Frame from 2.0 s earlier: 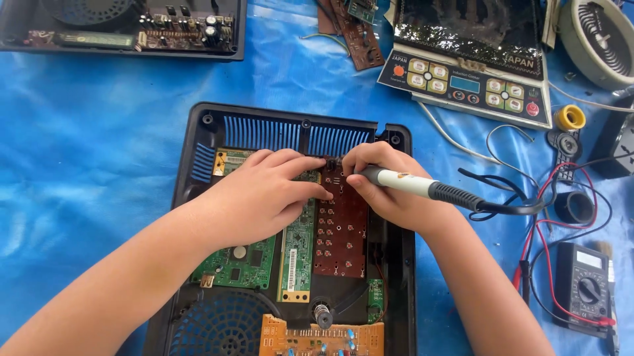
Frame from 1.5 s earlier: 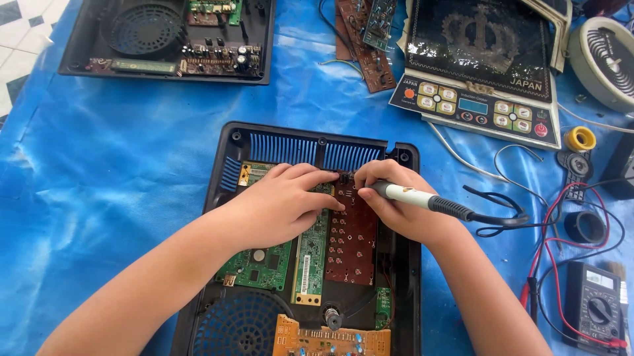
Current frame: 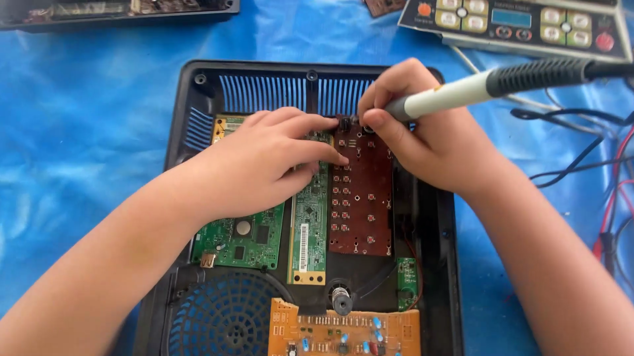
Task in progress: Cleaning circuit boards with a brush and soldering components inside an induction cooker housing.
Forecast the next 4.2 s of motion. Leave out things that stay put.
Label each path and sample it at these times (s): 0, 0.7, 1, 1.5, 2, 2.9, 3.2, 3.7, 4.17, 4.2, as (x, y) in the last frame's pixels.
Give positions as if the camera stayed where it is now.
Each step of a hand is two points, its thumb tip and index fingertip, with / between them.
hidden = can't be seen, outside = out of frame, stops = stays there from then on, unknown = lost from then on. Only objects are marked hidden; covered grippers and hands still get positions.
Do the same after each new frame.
white and grey soldering iron: (441, 99) (430, 94) (430, 103) (435, 103) (432, 112) (442, 104) stops

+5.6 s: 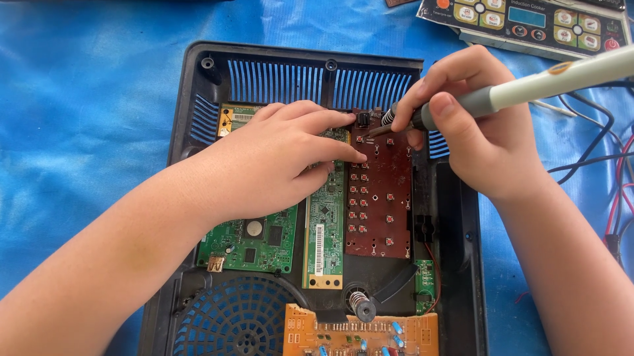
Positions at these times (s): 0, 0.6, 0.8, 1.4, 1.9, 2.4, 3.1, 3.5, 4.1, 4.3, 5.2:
white and grey soldering iron: (507, 95) (484, 106) (481, 116) (478, 113) (485, 89) (531, 71) (509, 67) (510, 70) (511, 60) (511, 59) (482, 129)
right hand: (432, 97)/(423, 97) (414, 111)/(409, 107) (408, 122)/(404, 115) (411, 115)/(405, 109) (417, 100)/(412, 94) (475, 60)/(474, 67) (450, 69)/(445, 74) (452, 69)/(447, 74) (459, 58)/(452, 71) (457, 58)/(450, 71) (415, 128)/(414, 126)

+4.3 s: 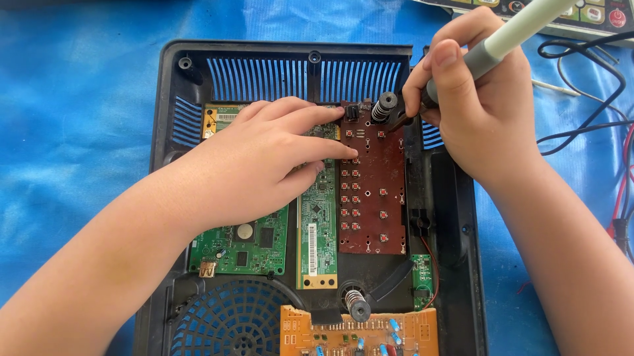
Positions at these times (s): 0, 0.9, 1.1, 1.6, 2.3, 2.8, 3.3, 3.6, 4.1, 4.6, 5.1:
white and grey soldering iron: (501, 43) (473, 120) (474, 127) (424, 170) (463, 128) (466, 146) (453, 151) (451, 150) (454, 146) stops
left hand: (316, 162)/(351, 157) (315, 164)/(351, 157) (315, 163)/(352, 157) (312, 164)/(351, 155) (312, 166)/(346, 147) (321, 177)/(350, 143) (327, 183)/(350, 140) (324, 179)/(349, 141) (332, 200)/(345, 142) (329, 204)/(337, 141) (337, 203)/(346, 144)
right hand: (442, 45)/(438, 59) (401, 122)/(402, 119) (401, 127)/(404, 118) (354, 151)/(366, 138) (385, 131)/(390, 125) (384, 140)/(385, 136) (378, 146)/(378, 146) stops

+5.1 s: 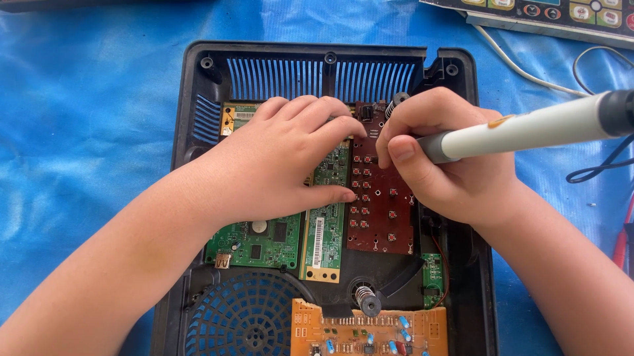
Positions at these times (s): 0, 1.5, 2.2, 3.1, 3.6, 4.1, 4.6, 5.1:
white and grey soldering iron: (466, 141) (456, 85) (445, 150) (466, 111) (447, 148) (451, 115) (455, 100) (466, 90)
left hand: (350, 199)/(360, 141) (311, 163)/(334, 170) (306, 162)/(331, 166) (309, 165)/(332, 166) (307, 165)/(329, 167) (311, 166)/(331, 165) stops
right hand: (394, 139)/(393, 139) (387, 97)/(392, 105) (367, 157)/(373, 148) (391, 121)/(394, 119) (373, 152)/(379, 147) (383, 124)/(389, 124) (388, 107)/(397, 113) (396, 95)/(408, 100)

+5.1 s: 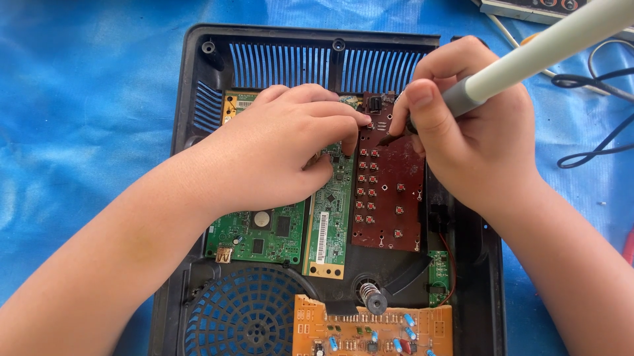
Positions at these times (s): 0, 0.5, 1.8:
white and grey soldering iron: (489, 80) (475, 84) (463, 148)
left hand: (320, 157)/(339, 158) (320, 157)/(341, 156) (328, 164)/(373, 146)
right hand: (414, 84)/(424, 90) (402, 94)/(410, 103) (379, 157)/(387, 156)

